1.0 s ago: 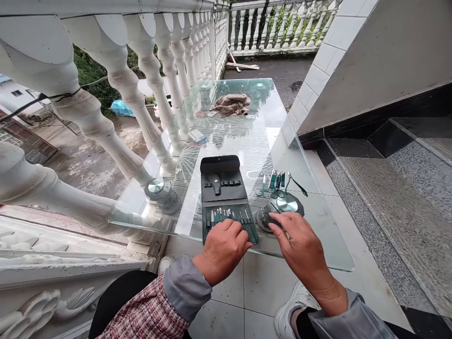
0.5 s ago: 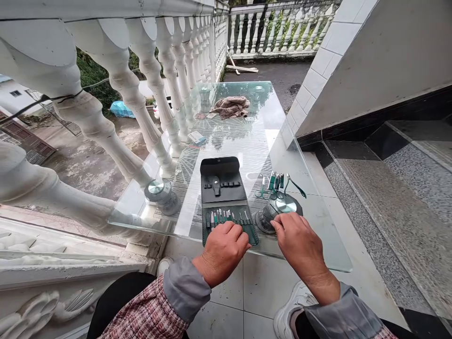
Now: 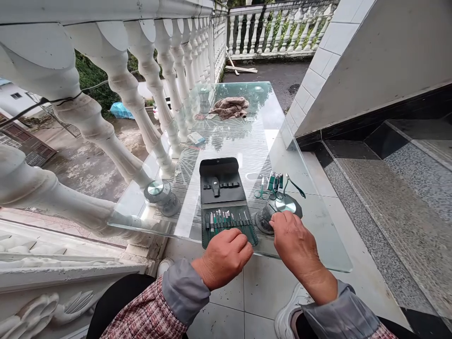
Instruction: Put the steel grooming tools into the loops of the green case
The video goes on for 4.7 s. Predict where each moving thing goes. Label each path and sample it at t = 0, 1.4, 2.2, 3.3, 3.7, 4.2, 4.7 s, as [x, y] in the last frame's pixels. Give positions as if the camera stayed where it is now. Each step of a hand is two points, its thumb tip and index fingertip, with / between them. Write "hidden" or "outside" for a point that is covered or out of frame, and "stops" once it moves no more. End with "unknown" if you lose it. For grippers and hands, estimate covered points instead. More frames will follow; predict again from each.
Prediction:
slim green-handled steel pick: [273, 209] [253, 234] [248, 229] [246, 226] stops
left hand: [248, 247]/[245, 254] [248, 255]/[251, 249] [247, 256]/[248, 253] [247, 255]/[248, 249] [247, 255]/[251, 248] [251, 260]/[254, 251] [252, 271]/[255, 261]
right hand: [274, 220]/[275, 228] [264, 244]/[259, 246] [261, 240]/[257, 251] [257, 245]/[259, 246] [261, 230]/[262, 233] [282, 219]/[280, 209] [280, 215]/[281, 217]

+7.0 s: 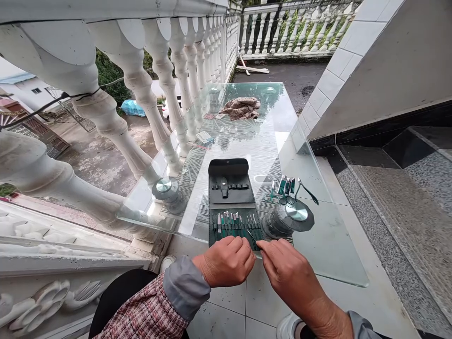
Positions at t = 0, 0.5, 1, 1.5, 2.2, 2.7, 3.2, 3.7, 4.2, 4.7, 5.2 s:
slim green-handled steel pick: [254, 239] [251, 241] [252, 240] [252, 240] [253, 239] [252, 238] [253, 237] [253, 236] [252, 234] [253, 233] [259, 230]
right hand: [266, 252]/[256, 246] [257, 251]/[249, 243] [258, 249]/[252, 243] [259, 258]/[255, 261] [261, 258]/[257, 255] [262, 253]/[257, 253] [261, 252]/[258, 251] [261, 250]/[258, 248] [256, 245]/[259, 245] [255, 244]/[259, 245] [266, 235]/[270, 240]

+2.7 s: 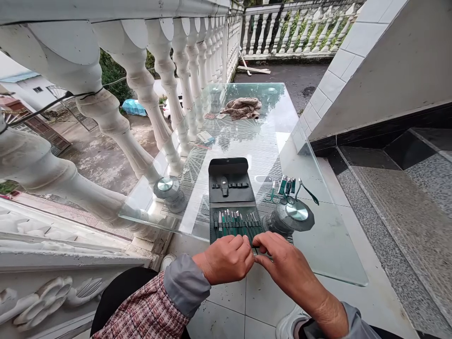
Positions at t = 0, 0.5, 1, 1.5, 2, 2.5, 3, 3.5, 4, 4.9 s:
slim green-handled steel pick: [253, 237] [253, 236] [253, 235] [253, 233] [254, 232] [260, 229] [259, 228] [261, 226] [260, 226] [256, 223]
left hand: [250, 257]/[249, 250] [249, 256]/[247, 252] [250, 253]/[248, 253] [250, 253]/[248, 254] [249, 253]/[248, 251] [253, 257]/[244, 253] [246, 245]/[240, 249] [245, 245]/[241, 248] [259, 284]/[254, 280] [253, 267]/[251, 260]
right hand: [263, 252]/[258, 252] [262, 251]/[259, 250] [261, 249]/[259, 247] [256, 244]/[260, 244] [256, 243]/[260, 243] [267, 234]/[270, 239] [259, 239]/[262, 243] [275, 229]/[271, 231] [267, 240]/[258, 234] [264, 232]/[257, 224]

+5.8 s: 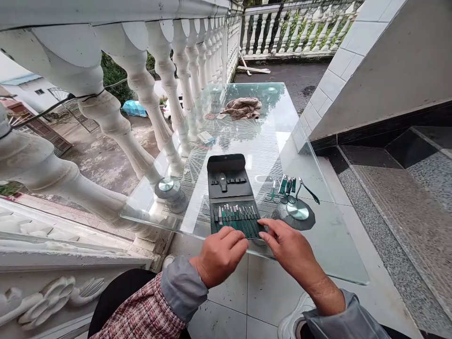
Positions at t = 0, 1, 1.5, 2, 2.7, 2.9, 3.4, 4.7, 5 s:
slim green-handled steel pick: [258, 221] [259, 222] [258, 222] [258, 222] [258, 220] [255, 213] stops
left hand: [244, 245]/[246, 246] [252, 258]/[253, 254] [253, 260]/[256, 251] [252, 259]/[257, 252] [252, 259]/[256, 252] [252, 262]/[257, 253] [264, 289]/[265, 275] [236, 214]/[235, 200] [247, 223]/[239, 202]
right hand: [262, 232]/[258, 223] [269, 230]/[261, 223] [269, 233]/[267, 238] [266, 232]/[265, 237] [265, 231]/[265, 238] [272, 227]/[267, 226] [271, 232]/[262, 226] [312, 189]/[314, 187] [308, 189]/[310, 193]

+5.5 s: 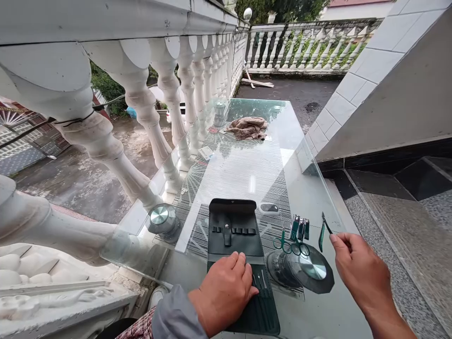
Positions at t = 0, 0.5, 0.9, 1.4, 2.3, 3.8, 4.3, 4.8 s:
green manicure case: [237, 261] [239, 269] stops
green-handled cuticle nippers: [326, 228] [265, 255] [262, 256] [258, 248] [253, 240] stops
left hand: [257, 293]/[250, 268] [253, 282]/[256, 270] [253, 284]/[257, 272] [254, 283]/[260, 268] [250, 283]/[254, 271] [250, 285]/[256, 270] [248, 280]/[254, 267] [226, 257]/[230, 227]
right hand: [332, 235]/[334, 242] [280, 264]/[281, 270] [276, 264]/[276, 272] [269, 256]/[269, 257] [272, 259]/[269, 256] [292, 232]/[291, 231] [293, 226]/[295, 220] [296, 230]/[295, 227]

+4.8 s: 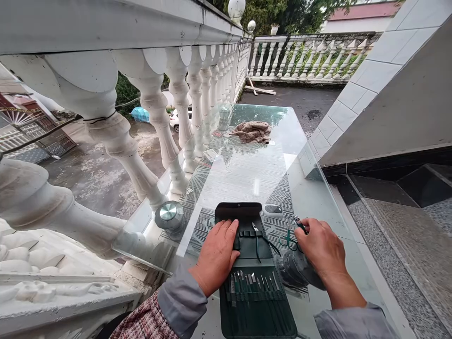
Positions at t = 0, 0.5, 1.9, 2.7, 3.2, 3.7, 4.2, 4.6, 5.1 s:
large green nail clipper: [301, 225] [300, 216] [235, 228] [235, 233] stops
small green nail clipper: [315, 228] [315, 228] [315, 228] [315, 228] [315, 228] [315, 228] [322, 233] [319, 237] [320, 239]
left hand: [234, 251]/[239, 222] [232, 241]/[238, 241] [240, 252]/[239, 256] [246, 263]/[246, 255] [245, 261]/[246, 252] [248, 261]/[247, 256] [246, 265]/[247, 258] [243, 263]/[247, 256] [243, 263]/[247, 256]
right hand: [302, 228]/[300, 226] [296, 216]/[304, 206] [239, 225]/[234, 220] [274, 221]/[267, 209] [346, 240]/[341, 231] [329, 237]/[315, 221] [320, 233]/[315, 227] [326, 230]/[320, 222] [323, 235]/[317, 229]

